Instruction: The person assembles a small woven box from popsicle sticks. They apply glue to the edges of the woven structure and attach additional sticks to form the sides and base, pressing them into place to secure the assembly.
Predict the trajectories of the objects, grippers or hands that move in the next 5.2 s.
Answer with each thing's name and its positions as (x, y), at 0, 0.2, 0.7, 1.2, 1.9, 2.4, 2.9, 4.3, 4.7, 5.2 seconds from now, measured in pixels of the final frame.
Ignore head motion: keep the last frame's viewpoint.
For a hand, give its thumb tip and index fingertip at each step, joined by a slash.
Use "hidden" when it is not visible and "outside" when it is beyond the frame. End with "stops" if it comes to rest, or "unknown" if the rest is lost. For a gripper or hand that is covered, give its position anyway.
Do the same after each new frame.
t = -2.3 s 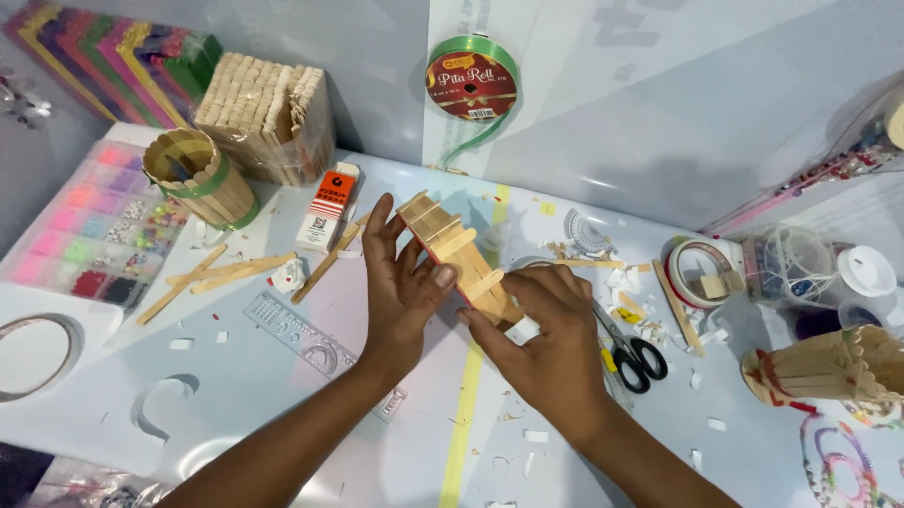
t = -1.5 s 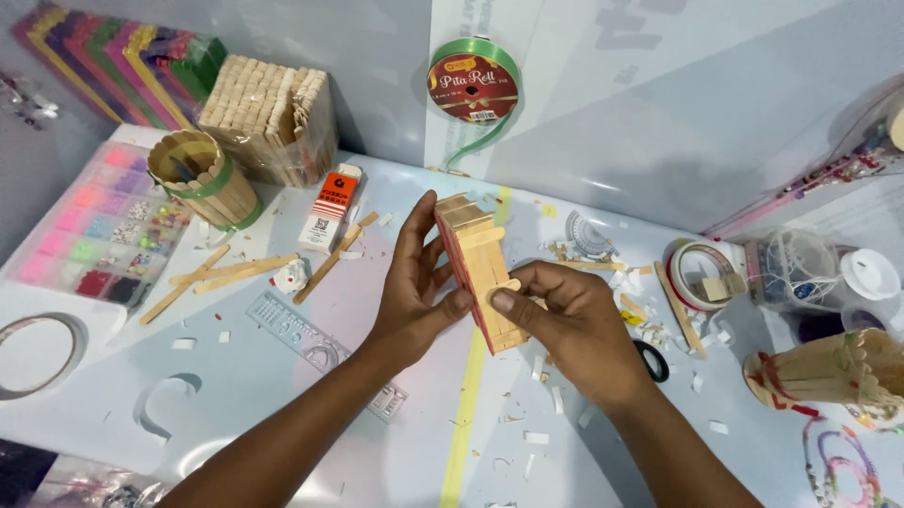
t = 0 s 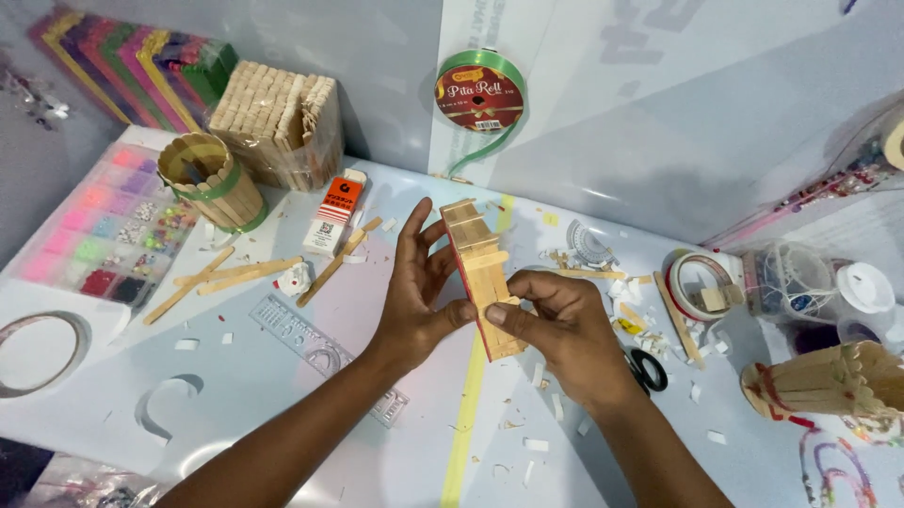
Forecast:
square popsicle-stick box: (482, 278) (482, 278) (485, 278) (488, 279) (481, 280) (480, 280) (455, 274) (477, 334) (482, 348) (482, 348)
small white glue bottle: hidden hidden hidden hidden hidden hidden hidden (586, 277) (575, 293) (580, 300)
left hand: (483, 311)/(429, 202) (484, 311)/(427, 201) (484, 313)/(425, 200) (486, 306)/(429, 204) (473, 291)/(426, 206) (474, 290)/(426, 205) (424, 263)/(413, 201) (463, 270)/(472, 237) (455, 242)/(453, 216) (461, 239)/(466, 231)
right hand: (487, 312)/(495, 322) (479, 313)/(487, 324) (476, 316)/(488, 328) (499, 310)/(502, 318) (498, 304)/(496, 314) (496, 304)/(498, 317) (540, 262)/(522, 274) (584, 286)/(580, 295) (580, 303)/(582, 313) (575, 307)/(570, 293)

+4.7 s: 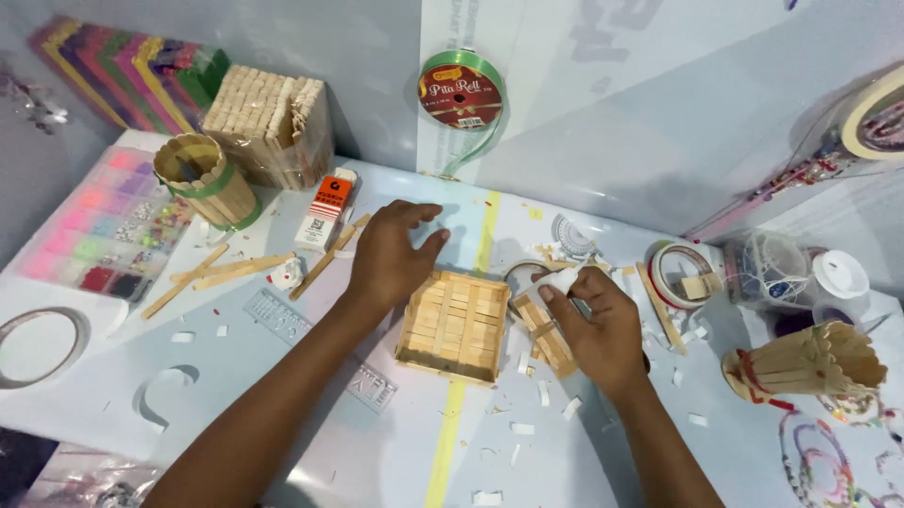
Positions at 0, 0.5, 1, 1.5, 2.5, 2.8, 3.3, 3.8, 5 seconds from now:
small white glue bottle: (557, 282) (560, 287) (542, 296) (537, 299) (534, 306) (531, 296) (393, 144) (407, 144) (400, 153)
pointed white glue cap: hidden (453, 228) (492, 243) (517, 278) (522, 291) (519, 269) (392, 126) (408, 127) (401, 127)
left hand: (440, 235)/(438, 210) (447, 233)/(452, 225) (485, 229)/(493, 222) (511, 267)/(517, 258) (516, 271)/(528, 279) (539, 284)/(532, 301) (402, 136)/(406, 137) (416, 145)/(399, 129) (421, 194)/(413, 155)
right hand: (561, 292)/(564, 301) (555, 294)/(550, 281) (536, 304)/(530, 278) (533, 304)/(523, 281) (526, 315)/(519, 286) (519, 307)/(516, 264) (562, 288)/(561, 272) (554, 290)/(553, 275) (525, 342)/(498, 321)

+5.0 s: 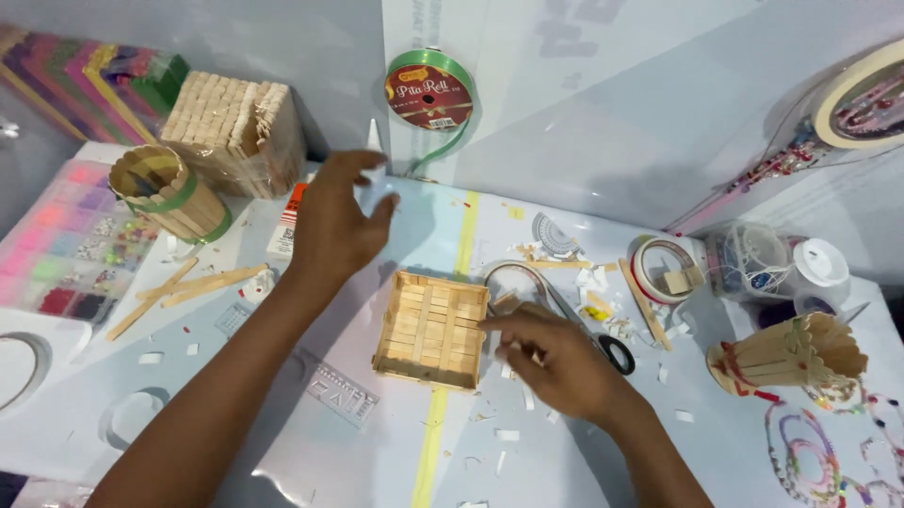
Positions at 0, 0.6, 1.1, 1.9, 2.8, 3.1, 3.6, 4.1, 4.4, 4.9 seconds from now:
square popsicle-stick box: (432, 330) (455, 276) (467, 282) (434, 251) (430, 242) (439, 241) (447, 250) (447, 249) (444, 248) (438, 247)
long popsicle-stick panel: (508, 308) (508, 308) (508, 308) (508, 308) (506, 331) (511, 295) (410, 272) (381, 264) (363, 265) (355, 269)
left hand: (393, 199)/(383, 160) (399, 239)/(405, 221) (430, 261)/(416, 214) (385, 225)/(397, 217) (381, 221)/(397, 211) (387, 227)/(400, 215) (399, 232)/(410, 221) stops
right hand: (506, 348)/(478, 328) (535, 307)/(520, 288) (524, 307)/(516, 283) (550, 300)/(546, 291) (539, 339)/(543, 332) (569, 314)/(563, 299) (521, 294)/(509, 281) (464, 284)/(456, 283) stops

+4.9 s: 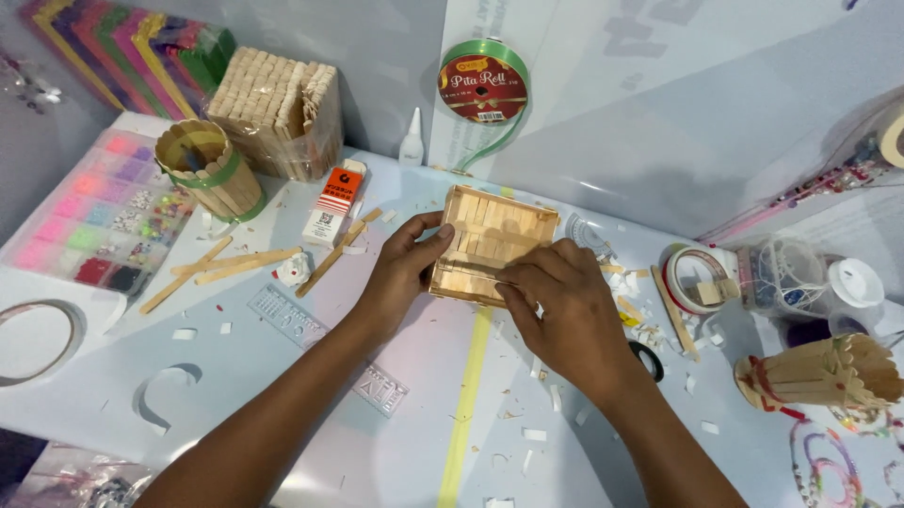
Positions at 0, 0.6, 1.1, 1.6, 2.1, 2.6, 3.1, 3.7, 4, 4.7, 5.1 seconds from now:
square popsicle-stick box: (492, 246) (490, 244) (489, 242) (489, 241) (488, 243) (486, 244) (489, 242) (497, 241) (500, 241) (505, 240) (514, 245)
long popsicle-stick panel: (477, 270) (474, 269) (485, 264) (499, 262) (500, 263) (500, 262) (497, 261) (505, 256) (510, 256) (512, 260) (516, 266)
left hand: (454, 226)/(462, 216) (452, 225)/(459, 217) (441, 223)/(450, 218) (442, 219)/(451, 216) (439, 219)/(449, 220) (438, 218)/(451, 222) (441, 218)/(453, 220) (466, 242)/(461, 215) (468, 243)/(464, 213) (473, 250)/(468, 210) (480, 261)/(472, 207)
right hand: (505, 281)/(499, 281) (504, 278)/(498, 276) (518, 278)/(518, 258) (557, 287)/(540, 274) (552, 279)/(539, 274) (547, 279)/(533, 274) (550, 268)/(564, 249) (543, 262)/(534, 266) (540, 258)/(532, 263) (539, 262)/(538, 256) (525, 268)/(537, 255)

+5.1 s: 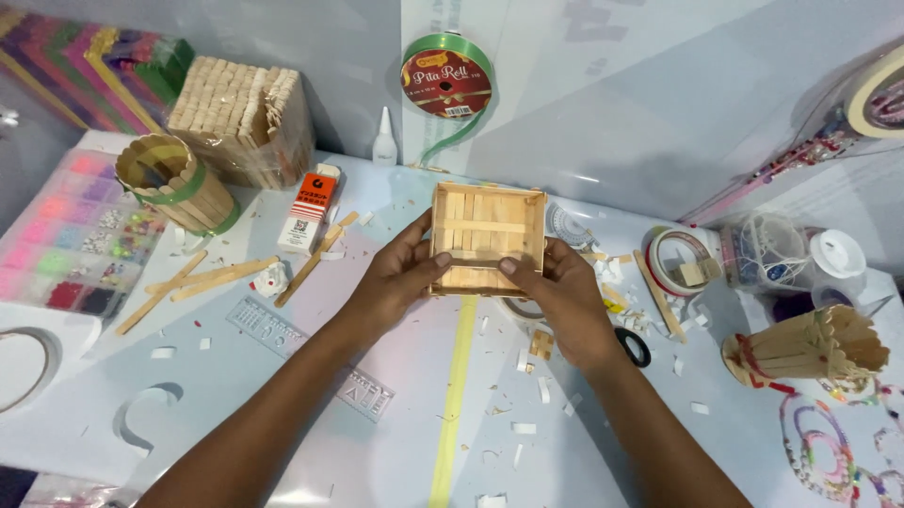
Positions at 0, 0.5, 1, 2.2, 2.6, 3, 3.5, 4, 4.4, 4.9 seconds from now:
square popsicle-stick box: (487, 240) (489, 241) (453, 209) (409, 182) (430, 195) (450, 214) (446, 213) stops
long popsicle-stick panel: (480, 262) (482, 266) (461, 237) (430, 214) (446, 225) (463, 239) stops
small square wooden piece: (541, 344) (541, 344) (541, 344) (550, 342) (559, 301) (527, 277) (510, 259) (491, 255) (472, 260) (467, 259)
left hand: (452, 259)/(443, 204) (460, 269)/(444, 206) (438, 248)/(415, 193) (404, 225)/(367, 171) (419, 234)/(390, 184) (436, 250)/(413, 199) (436, 248)/(406, 199) (440, 255)/(401, 207) stops
right hand: (499, 263)/(513, 248) (490, 265)/(507, 234) (541, 235)/(541, 217) (549, 352)/(546, 344) (560, 307)/(557, 305) (541, 278)/(535, 266) (517, 271)/(515, 251) (502, 263)/(509, 250) (482, 261)/(487, 260) (479, 262)/(483, 258)

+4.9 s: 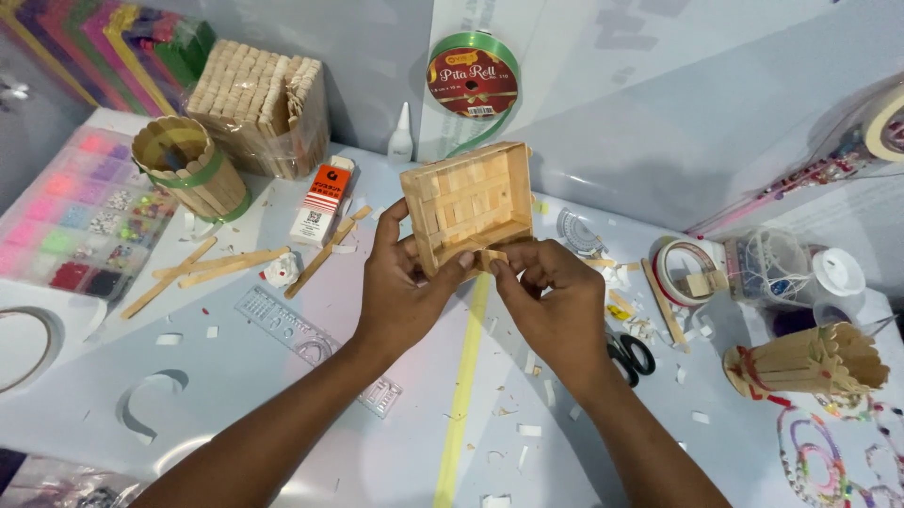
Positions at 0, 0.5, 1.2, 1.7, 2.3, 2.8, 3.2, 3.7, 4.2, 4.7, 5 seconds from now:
small square wooden piece: (490, 260) (488, 255) (484, 256) (486, 257) (486, 260) (487, 263) (487, 262) (486, 263) (489, 258) (510, 252) (512, 254)
left hand: (469, 258)/(425, 200) (470, 260)/(430, 200) (462, 256)/(428, 201) (462, 254)/(429, 202) (463, 256)/(429, 203) (465, 260)/(430, 206) (464, 259)/(431, 204) (462, 258)/(429, 203) (459, 255)/(423, 202) (456, 250)/(418, 199) (450, 249)/(415, 198)
right hand: (501, 263)/(505, 259) (494, 262)/(499, 259) (496, 264)/(500, 260) (497, 257)/(500, 265) (494, 260)/(502, 270) (493, 264)/(499, 269) (487, 261)/(493, 268) (494, 264)/(498, 271) (502, 263)/(503, 265) (519, 255)/(527, 255) (518, 256)/(526, 257)

